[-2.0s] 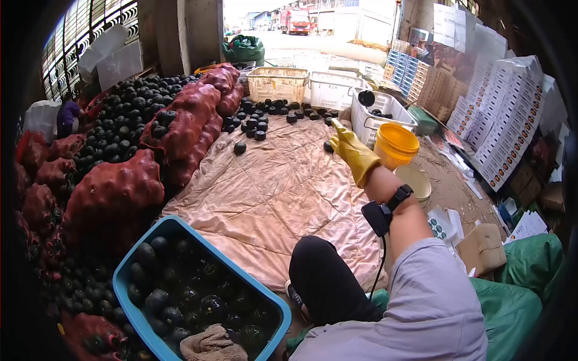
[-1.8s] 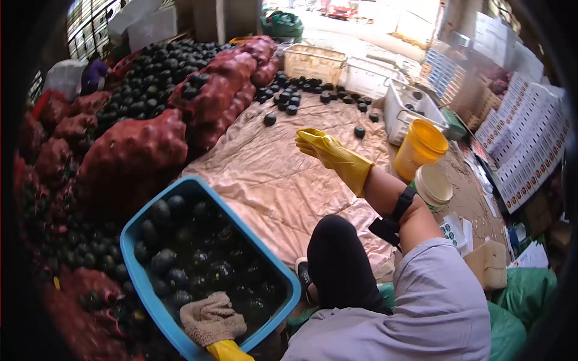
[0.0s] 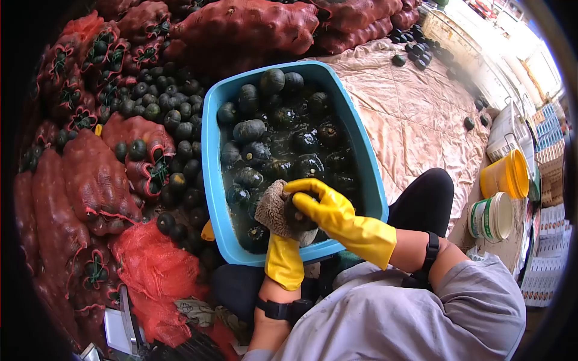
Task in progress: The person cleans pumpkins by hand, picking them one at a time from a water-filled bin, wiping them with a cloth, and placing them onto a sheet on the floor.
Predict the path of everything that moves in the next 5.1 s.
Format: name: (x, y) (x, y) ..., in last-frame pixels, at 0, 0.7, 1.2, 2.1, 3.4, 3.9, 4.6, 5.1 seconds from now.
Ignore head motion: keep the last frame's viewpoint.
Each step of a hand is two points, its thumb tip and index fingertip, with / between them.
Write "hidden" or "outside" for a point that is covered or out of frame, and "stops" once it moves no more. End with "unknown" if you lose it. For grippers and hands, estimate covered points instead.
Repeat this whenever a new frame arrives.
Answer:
beige fuzzy cloth: (275, 210) (273, 210) (279, 212) (290, 208) (275, 208) (292, 211) (280, 217) (274, 213)
small dark green pumpkin: (301, 211) (304, 208) (300, 197) (504, 122) hidden hidden hidden hidden
small dark green pumpkin: hidden hidden hidden hidden (288, 182) (309, 180) (302, 199) (305, 209)
left hand: (278, 189)/(291, 188) (310, 196)/(302, 186) (291, 187)/(287, 177) (280, 178)/(301, 190) (301, 187)/(297, 181) (315, 201)/(308, 192) (312, 199)/(294, 184) (302, 198)/(294, 188)
right hand: (297, 199)/(290, 183) (301, 222)/(295, 186) (297, 194)/(298, 172) (510, 127)/(498, 118) (285, 185)/(279, 170) (301, 188)/(306, 167) (305, 211)/(296, 175) (301, 211)/(298, 188)

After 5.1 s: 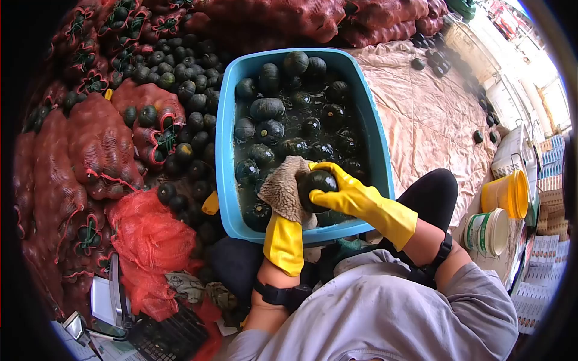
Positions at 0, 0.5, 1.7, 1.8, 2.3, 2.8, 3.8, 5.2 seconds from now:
beige fuzzy cloth: (284, 190) (288, 188) (300, 186) (306, 186) (292, 186) (279, 185) (307, 194) (284, 185)
small dark green pumpkin: (317, 190) (316, 177) (357, 182) (380, 176) hidden hidden hidden hidden
left hand: (315, 179)/(308, 168) (319, 173)/(308, 162) (317, 169)/(314, 171) (331, 169)/(317, 171) (320, 193)/(316, 181) (268, 162)/(269, 163) (340, 176)/(335, 165) (325, 181)/(310, 158)
right hand: (314, 189)/(312, 167) (315, 173)/(319, 160) (373, 164)/(355, 165) (401, 159)/(383, 157) (500, 106)/(493, 100) (312, 165)/(306, 148) (314, 176)/(321, 152) (321, 177)/(319, 161)

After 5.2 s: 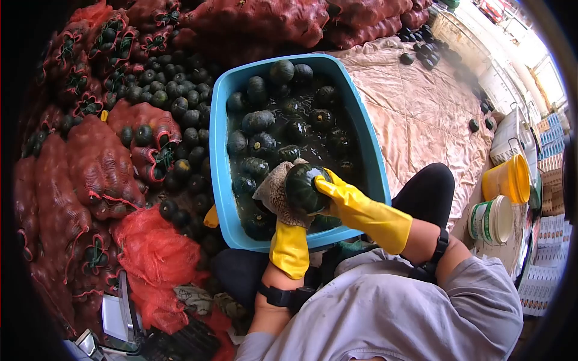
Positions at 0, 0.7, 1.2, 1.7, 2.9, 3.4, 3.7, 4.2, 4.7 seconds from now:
beige fuzzy cloth: (277, 195) (277, 195) (270, 195) (295, 193) (275, 192) (289, 198) (284, 197) (288, 193) (304, 191)
small dark green pumpkin: (307, 188) (351, 155) (441, 86) hidden hidden hidden hidden hidden hidden
small dark green pumpkin: hidden hidden hidden (314, 162) (307, 187) (308, 180) (303, 179) (333, 185) (531, 124)
left hand: (317, 187)/(301, 166) (297, 181)/(294, 176) (284, 196)/(275, 188) (297, 162)/(307, 156) (308, 177)/(301, 164) (314, 186)/(304, 165) (306, 175)/(301, 163) (298, 168)/(299, 176) (281, 160)/(311, 164)
right hand: (311, 184)/(311, 168) (356, 156)/(354, 143) (315, 227)/(306, 204) (299, 171)/(305, 151) (310, 192)/(306, 169) (305, 188)/(310, 161) (305, 178)/(309, 157) (346, 159)/(318, 168) (531, 129)/(522, 121)

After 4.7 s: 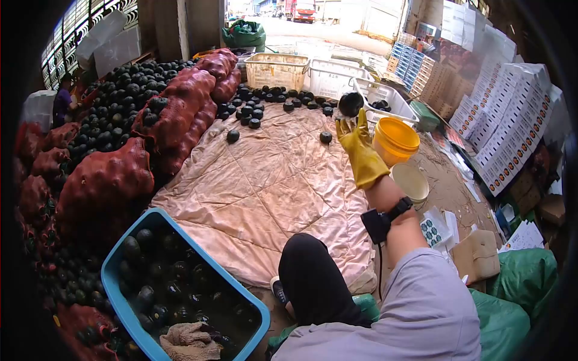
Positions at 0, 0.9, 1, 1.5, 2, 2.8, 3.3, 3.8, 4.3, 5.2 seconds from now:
beige fuzzy cloth: (191, 342) (179, 351) (181, 351) (183, 345) (191, 338) (186, 344) (188, 347) (187, 348) (189, 346) (200, 351)
small dark green pumpkin: hidden hidden (191, 302) (195, 332) (181, 314) (194, 338) (191, 331) (324, 121) hidden hidden
left hand: (163, 330)/(177, 325) (190, 351)/(185, 341) (186, 347)/(182, 341) (183, 328)/(178, 326) (182, 326)/(181, 324) (196, 328)/(185, 324) (187, 330)/(179, 326) (162, 338)/(181, 328) (168, 330)/(187, 327) (174, 329)/(183, 318)
right hand: (352, 109)/(341, 111) (207, 309)/(189, 298) (198, 311)/(183, 298) (192, 336)/(182, 325) (179, 321)/(174, 307) (187, 347)/(179, 331) (190, 339)/(185, 321) (306, 144)/(300, 144) (228, 323)/(206, 310) (182, 342)/(175, 317)

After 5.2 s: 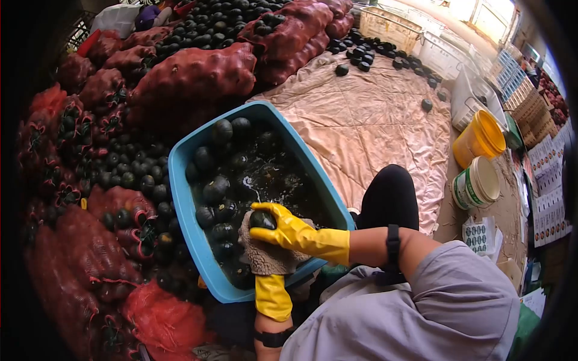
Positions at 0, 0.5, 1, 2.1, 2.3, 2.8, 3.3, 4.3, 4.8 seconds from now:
beige fuzzy cloth: (268, 252) (251, 244) (238, 247) (248, 248) (222, 253) (237, 244) (266, 245) (241, 246) (248, 248)
small dark green pumpkin: (263, 221) (265, 229) (266, 239) (320, 173) (367, 77) hidden hidden hidden hidden
small dark green pumpkin: hidden hidden hidden hidden hidden hidden (257, 233) (269, 237) (260, 224)
left hand: (252, 218)/(268, 209) (271, 221)/(259, 214) (247, 221)/(253, 216) (229, 226)/(259, 221) (200, 236)/(217, 226) (230, 232)/(224, 224) (251, 212)/(264, 198) (267, 229)/(254, 218) (268, 224)/(245, 214)
right hand: (252, 236)/(255, 208) (256, 234)/(252, 213) (268, 251)/(257, 219) (335, 154)/(310, 163) (345, 127)/(333, 115) (280, 262)/(266, 247) (250, 250)/(246, 217) (274, 244)/(265, 219) (262, 225)/(263, 199)

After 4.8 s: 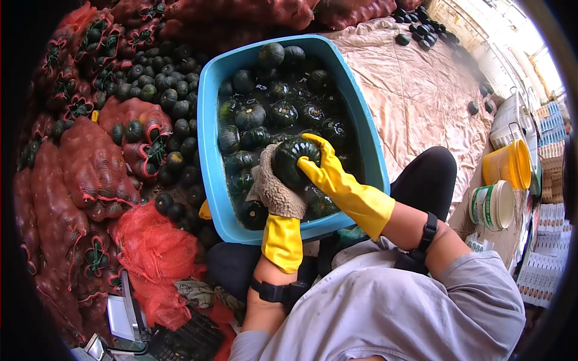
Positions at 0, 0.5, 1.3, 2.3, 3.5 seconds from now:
beige fuzzy cloth: (276, 187) (283, 185) (284, 183) (287, 192) (274, 185)
small dark green pumpkin: (296, 162) (350, 154) hidden hidden hidden
small dark green pumpkin: hidden hidden (319, 136) hidden (302, 174)
left hand: (306, 164)/(283, 147) (289, 162)/(306, 169) (308, 188)/(295, 184) (303, 144)/(300, 136) (310, 180)/(291, 158)
right hand: (297, 164)/(305, 136) (363, 124)/(341, 139) (312, 151)/(317, 127) (285, 161)/(286, 142) (301, 191)/(305, 146)

